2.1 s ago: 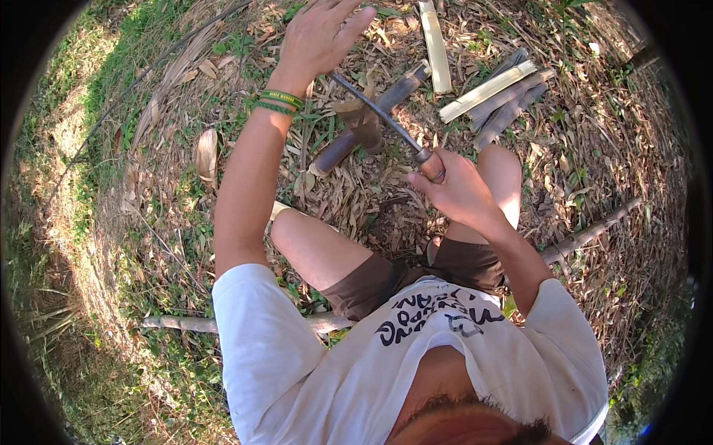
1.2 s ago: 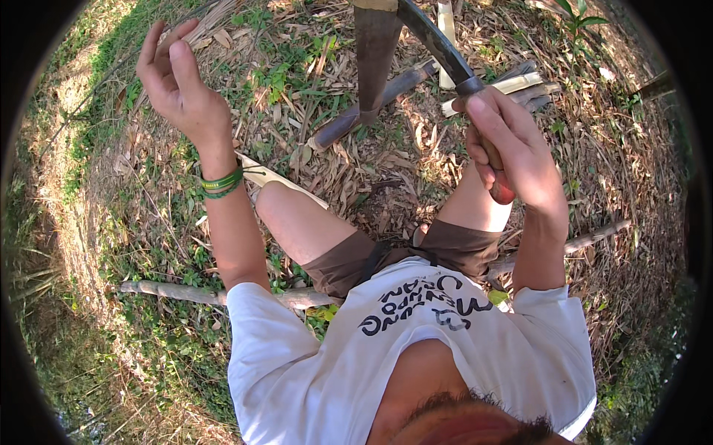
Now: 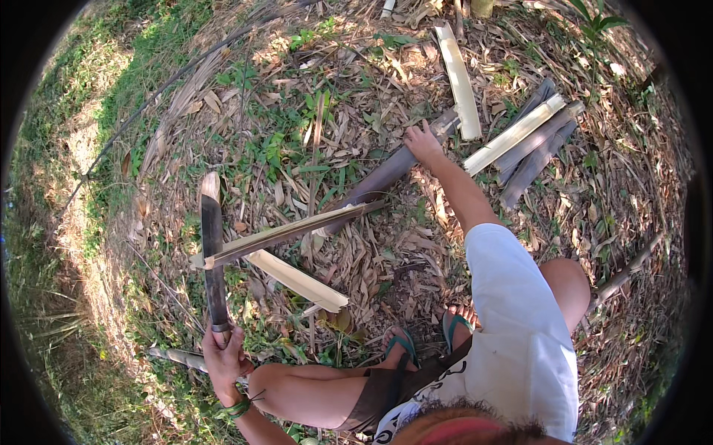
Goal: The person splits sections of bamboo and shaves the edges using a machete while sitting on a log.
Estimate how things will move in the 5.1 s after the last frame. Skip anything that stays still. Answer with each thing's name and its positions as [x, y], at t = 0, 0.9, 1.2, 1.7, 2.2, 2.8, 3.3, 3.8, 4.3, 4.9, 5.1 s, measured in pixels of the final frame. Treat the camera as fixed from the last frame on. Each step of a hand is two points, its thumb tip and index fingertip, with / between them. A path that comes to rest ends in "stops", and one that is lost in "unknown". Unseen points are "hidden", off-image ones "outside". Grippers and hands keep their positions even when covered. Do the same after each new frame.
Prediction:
machete with wooden handle: [215, 273] [285, 183] [268, 182] [361, 214] [352, 204] [388, 205] [387, 223] [395, 201] [396, 207] [409, 235] [396, 248]
long dark bamboo tube: [387, 174] hidden [444, 14] [441, 71] [427, 123] [388, 110] stops
split bamboo slat: [290, 234] [334, 180] [319, 183] [368, 165] [336, 152] [355, 139] [338, 189] [305, 215] [290, 233] [283, 251] [236, 305]
split bamboo slat: hidden hidden hidden [267, 430] [282, 279] [338, 228] [319, 227] [300, 210] [460, 255] stops
left hand: [240, 329]/[232, 327] [288, 253]/[270, 263] [288, 242]/[278, 242] [350, 258]/[346, 253] [359, 242]/[352, 237] [407, 253]/[390, 247] [252, 125]/[297, 131] [222, 155]/[289, 154] [191, 227]/[229, 218] [169, 255]/[205, 248] [121, 292]/[161, 285]
right hand: [418, 158]/[400, 134] [519, 23]/outside [543, 120]/[538, 38] [526, 150]/[518, 76] [478, 176]/[472, 128] [382, 237]/[388, 246] [376, 251]/[396, 257] [410, 248]/[423, 239] [397, 248]/[414, 250] [410, 270]/[416, 270] [407, 271]/[421, 263]

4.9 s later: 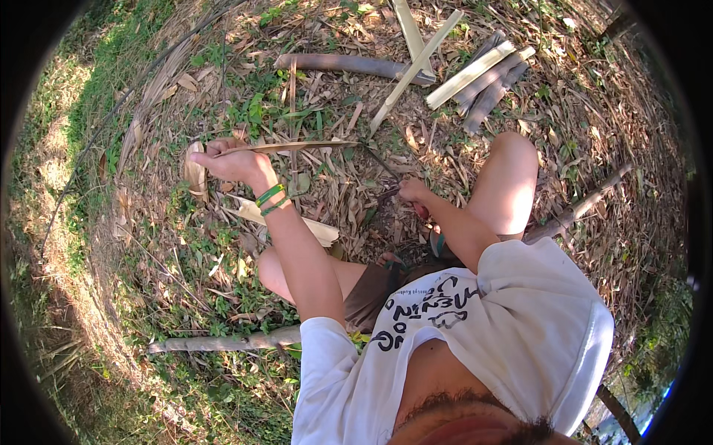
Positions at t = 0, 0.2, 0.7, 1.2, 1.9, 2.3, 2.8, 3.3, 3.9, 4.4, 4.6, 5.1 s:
machete with wooden handle: [388, 168] [377, 178] [403, 173] [403, 173] [403, 173] [403, 173] [403, 173] [403, 173] [403, 173] [376, 187] [376, 189] [383, 186]
split bamboo slat: [287, 146] [250, 171] [331, 118] [431, 103] [424, 109] [432, 100] [508, 62] [479, 68] [477, 78] stops
split bamboo slat: [416, 69] [416, 69] [416, 69] [416, 69] [427, 112] [433, 101] [506, 64] [477, 72] [464, 59] stops
wide half-round bamboo piece: [284, 222] [284, 222] [284, 222] [284, 222] [284, 222] [284, 222] [284, 222] [284, 222] [284, 222] [274, 221] [281, 222] [272, 204]
left hand: [179, 170]/[214, 159] [137, 188]/[180, 174] [229, 197]/[275, 172] [312, 171]/[325, 157] [262, 178]/[270, 171] [284, 177]/[286, 173] [311, 162]/[310, 159] [300, 185]/[297, 185] [305, 183]/[296, 191] [315, 225]/[306, 247] [321, 231]/[315, 243] [295, 208]/[292, 208]
right hand: [392, 198]/[399, 198] [391, 196]/[402, 189] [364, 108]/[344, 112] [432, 97]/[448, 94] [399, 145]/[418, 141] [418, 121]/[423, 121] [557, 67]/[553, 60] [537, 40]/[527, 34] [401, 133]/[397, 129] [400, 210]/[404, 195] [409, 218]/[408, 203] [408, 228]/[414, 211]

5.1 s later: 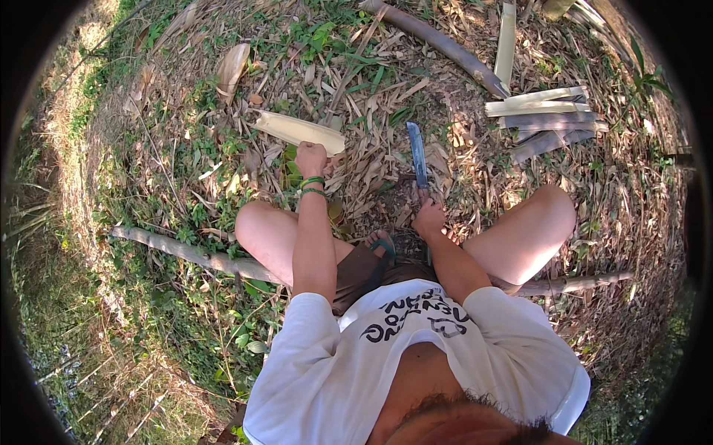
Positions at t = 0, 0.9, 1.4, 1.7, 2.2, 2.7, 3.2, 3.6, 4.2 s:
machete with wooden handle: [419, 167] [453, 76] [483, 62] [480, 56] [475, 66] [356, 37] [355, 29] [403, 35] [416, 58]
wide half-round bamboo piece: [299, 131] [467, 70] [461, 86] [466, 87] [519, 96] [526, 49] [468, 18] [503, 46] [479, 32]
left hand: [319, 145]/[316, 144] [365, 53]/[344, 56] [434, 80]/[420, 56] [442, 89]/[424, 61] [401, 34]/[378, 33] [374, 87]/[381, 108] [348, 80]/[347, 104] [359, 79]/[341, 105] [377, 118]/[358, 140]
right hand: [415, 217]/[429, 204] [446, 124]/[445, 127] [483, 132]/[485, 140] [484, 139]/[485, 149] [478, 116]/[463, 132] [428, 72]/[418, 69] [386, 72]/[399, 64] [429, 83]/[421, 70] [479, 91]/[491, 66]

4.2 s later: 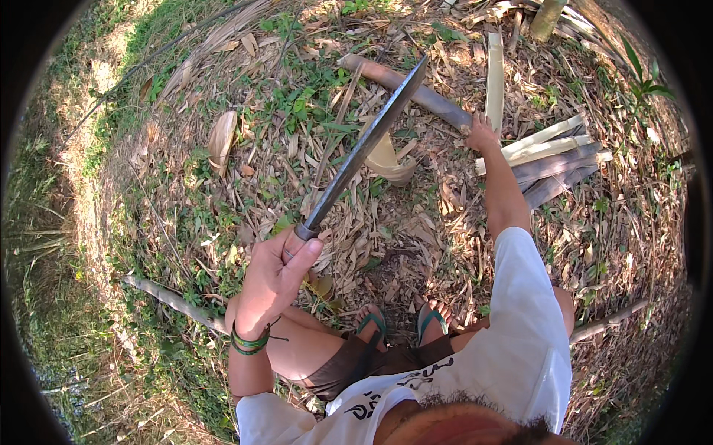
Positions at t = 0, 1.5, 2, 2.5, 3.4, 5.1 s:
machete with wooden handle: [351, 165] [331, 123] [361, 138] [379, 134] [391, 135] [392, 154]
long dark bamboo tube: [412, 91] [405, 50] hidden hidden hidden [328, 108]
wide half-round bamboo piece: [385, 156] [362, 157] [375, 169] [388, 168] [400, 156] [407, 129]
left hand: [316, 242]/[302, 265] [331, 190]/[319, 205] [351, 206]/[335, 217] [366, 196]/[351, 207] [379, 193]/[363, 202] [378, 196]/[370, 202]
right hand: [464, 144]/[475, 112] [523, 165]/[537, 83] unknown

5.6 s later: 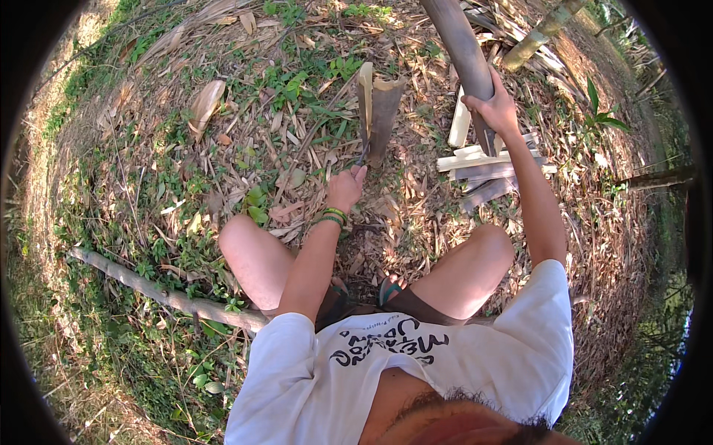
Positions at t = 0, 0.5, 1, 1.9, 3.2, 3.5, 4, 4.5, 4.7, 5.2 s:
machete with wooden handle: [363, 154] [370, 156] [384, 195] [399, 159] [378, 189] [387, 187] [397, 139] [395, 147] [452, 138] [558, 144]
long dark bamboo tube: [466, 56] [400, 77] stops
wide half-round bamboo piece: [377, 115] [380, 106] [376, 154] [385, 127] [331, 144] [334, 144] [358, 146] [357, 145] [321, 150] [462, 137]
pale narrow bamboo strip: [385, 111] [397, 106] [407, 162] [426, 114] [337, 133] stops
left hand: [363, 169]/[356, 177] [378, 173]/[362, 168] [371, 125]/[371, 107] [390, 78]/[384, 97] [270, 116]/[297, 116] [308, 119]/[299, 118] [355, 141]/[352, 128] [344, 142]/[338, 136] [282, 123]/[273, 132] [397, 114]/[403, 115]
right hand: [464, 101]/[485, 66] [375, 150]/[375, 163] [381, 199]/[382, 208] [397, 195]/[407, 190] [372, 213]/[385, 220] [375, 216]/[385, 225] [392, 209]/[403, 228] [400, 207]/[404, 232] [442, 193]/[440, 218] [528, 169]/[510, 189]

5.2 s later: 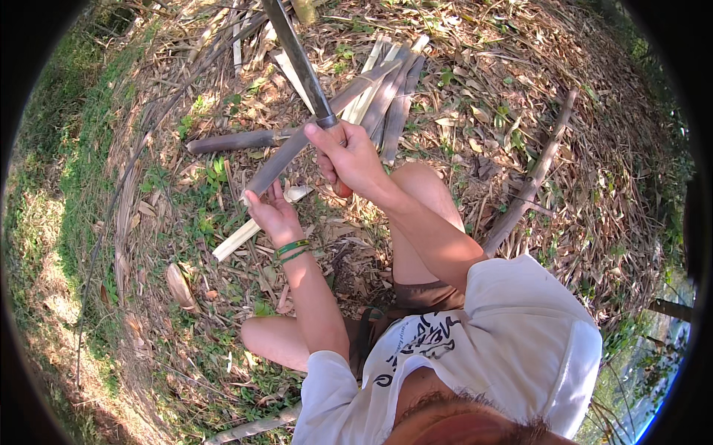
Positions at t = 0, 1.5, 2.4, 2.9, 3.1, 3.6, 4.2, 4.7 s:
machete with wooden handle: [305, 72] [421, 100] [546, 144] [527, 138] [531, 147] [524, 146] [443, 153] [346, 147]
long dark bamboo tube: [247, 140] [247, 140] [247, 140] [247, 140] [247, 140] [243, 149] [243, 168] [233, 201]
wide half-round bamboo piece: [312, 131] [368, 96] stops
pale narrow bamboo strip: [256, 225] [255, 225] [350, 94] [387, 110] stops
left hand: [243, 192]/[252, 183] [258, 239]/[248, 232] [350, 89]/[339, 84] [315, 161]/[303, 162] [308, 148]/[296, 142] [287, 147]/[290, 132] [284, 187]/[289, 167] [279, 214]/[260, 198]
right hand: [309, 128]/[329, 153] [439, 157]/[419, 181] [527, 222]/[498, 233] [519, 220]/[498, 230] [524, 222]/[506, 232] [514, 226]/[503, 235] [441, 229]/[446, 237] [367, 213]/[378, 221]

